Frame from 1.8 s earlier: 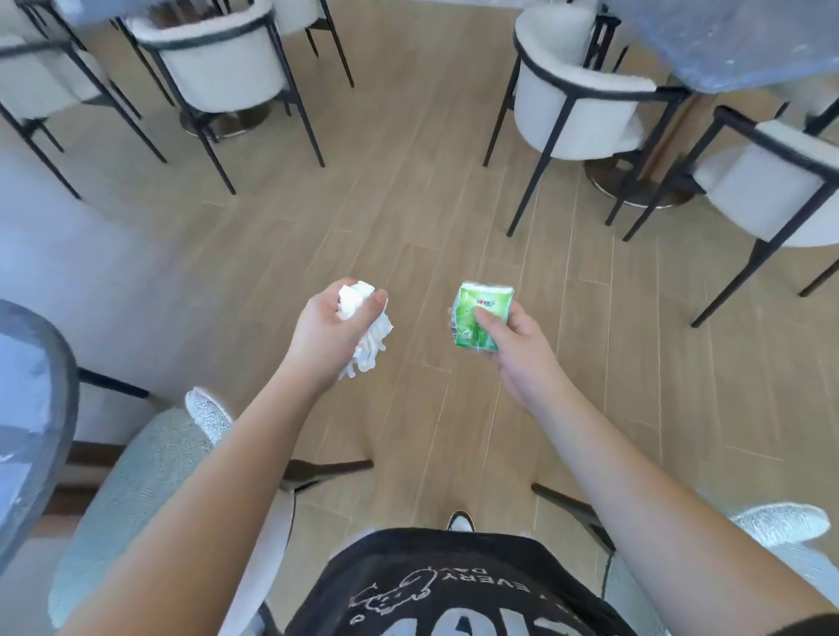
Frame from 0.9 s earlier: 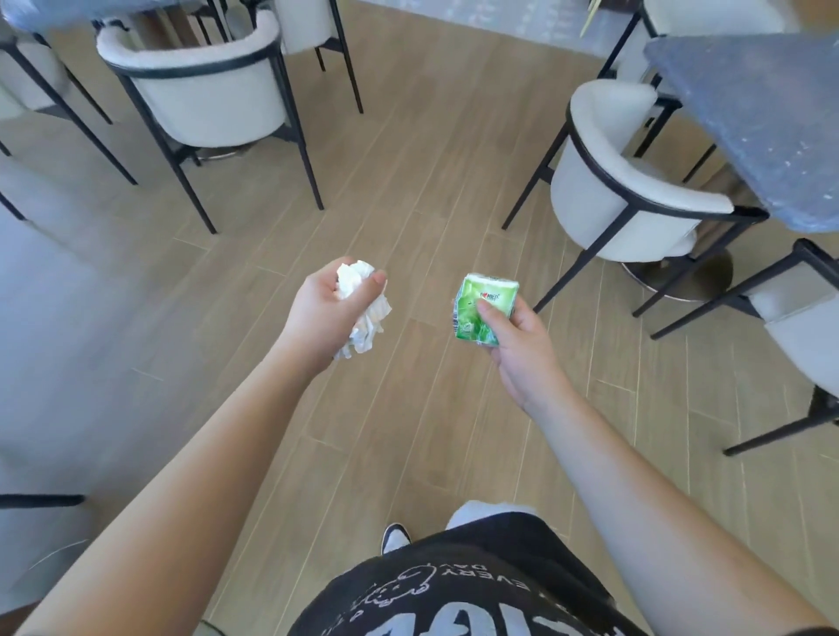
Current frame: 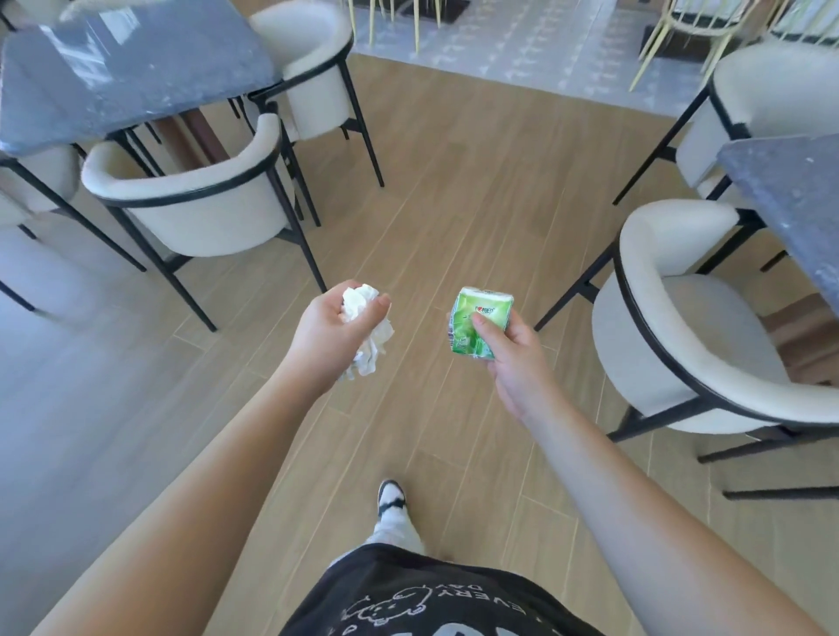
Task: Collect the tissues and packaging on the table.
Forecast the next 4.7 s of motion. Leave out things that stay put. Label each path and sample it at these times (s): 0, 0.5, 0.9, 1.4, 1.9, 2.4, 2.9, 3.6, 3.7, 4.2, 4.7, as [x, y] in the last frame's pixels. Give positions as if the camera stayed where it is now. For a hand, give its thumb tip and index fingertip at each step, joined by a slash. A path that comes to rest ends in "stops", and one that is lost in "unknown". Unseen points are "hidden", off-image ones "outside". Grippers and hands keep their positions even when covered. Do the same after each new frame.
crumpled white tissues: [366, 329] [364, 160] [398, 98] [420, 12] outside outside outside outside outside outside outside
green tissue packet: [480, 323] [450, 165] [473, 110] [476, 33] outside outside outside outside outside outside outside
left hand: [382, 293]/[375, 314] [376, 133]/[370, 153] [408, 74]/[403, 91] outside/[426, 5] outside outside outside outside outside outside outside
right hand: [471, 319]/[467, 303] [445, 162]/[444, 152] [469, 106]/[468, 104] [472, 31]/[470, 26] outside outside outside outside outside outside outside

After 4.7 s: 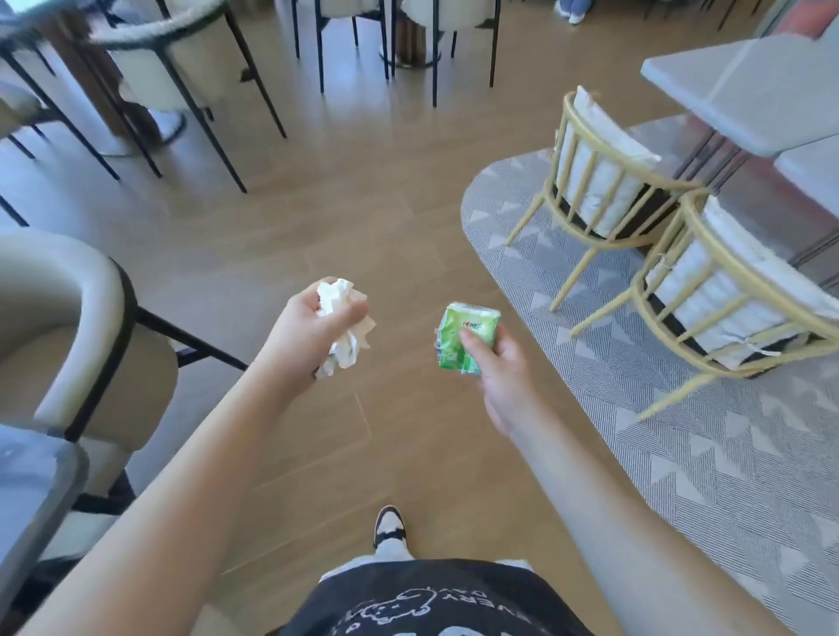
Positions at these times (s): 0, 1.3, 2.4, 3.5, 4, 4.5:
crumpled white tissues: [342, 325] [425, 39] outside outside outside outside
green tissue packet: [467, 338] [487, 60] outside outside outside outside
left hand: [365, 301]/[359, 306] [436, 32]/[432, 34] outside outside outside outside
right hand: [458, 331]/[456, 321] [483, 59]/[483, 51] outside outside outside outside

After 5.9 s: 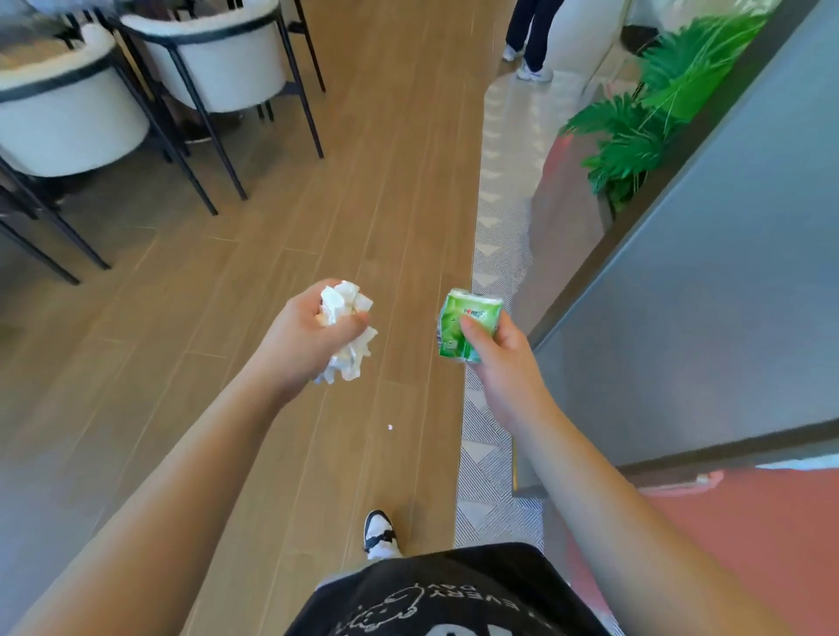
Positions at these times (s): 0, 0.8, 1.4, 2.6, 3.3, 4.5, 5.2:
crumpled white tissues: [345, 330] [364, 112] [328, 19] outside outside outside outside
green tissue packet: [469, 327] [427, 126] [387, 38] outside outside outside outside
left hand: [362, 314]/[366, 312] [374, 107]/[375, 102] [338, 13]/[339, 10] outside outside outside outside
right hand: [461, 320]/[455, 308] [422, 124]/[420, 114] [382, 34]/[380, 30] outside outside outside outside

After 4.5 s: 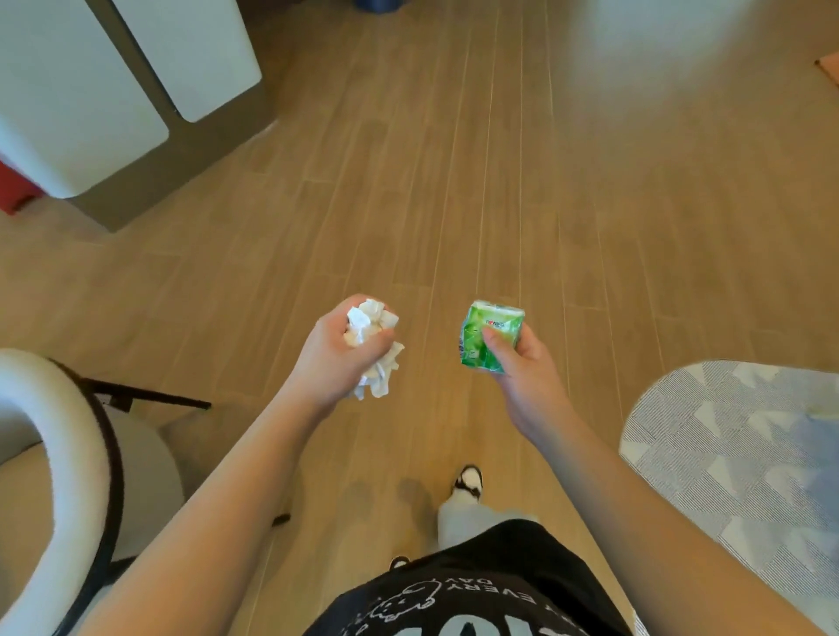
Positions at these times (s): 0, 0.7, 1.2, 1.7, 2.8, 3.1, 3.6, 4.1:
crumpled white tissues: [374, 346] [421, 95] [393, 2] outside outside outside outside outside
green tissue packet: [492, 336] [490, 88] [446, 6] outside outside outside outside outside
left hand: [390, 334]/[394, 326] [431, 81]/[433, 84] outside outside outside outside outside outside
right hand: [482, 331]/[476, 314] [484, 84]/[479, 72] [441, 1]/outside outside outside outside outside outside

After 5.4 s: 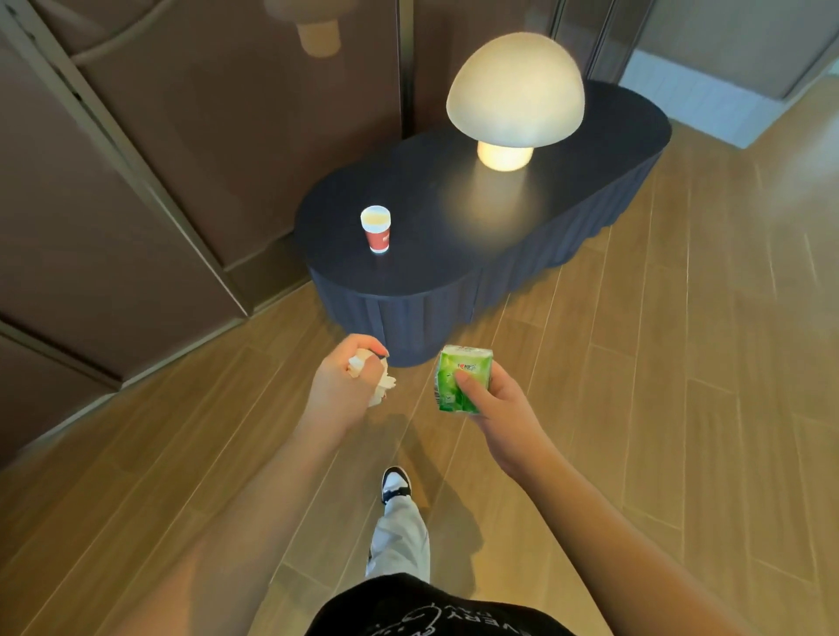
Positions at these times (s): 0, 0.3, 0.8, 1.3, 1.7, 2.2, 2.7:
crumpled white tissues: [372, 375] [363, 267] [380, 207] [412, 212] [423, 226] [399, 233] [397, 225]
green tissue packet: [463, 379] [436, 272] [436, 201] [435, 199] [435, 224] [428, 238] [426, 234]
left hand: [372, 357]/[383, 351] [363, 249]/[368, 242] [382, 189]/[385, 196] [419, 206]/[412, 203] [421, 232]/[415, 216] [409, 241]/[408, 226] [414, 234]/[406, 210]
right hand: [458, 371]/[450, 358] [432, 265]/[427, 257] [432, 195]/[428, 190] [434, 197]/[429, 190] [437, 223]/[440, 216] [433, 236]/[433, 232] [434, 232]/[435, 227]

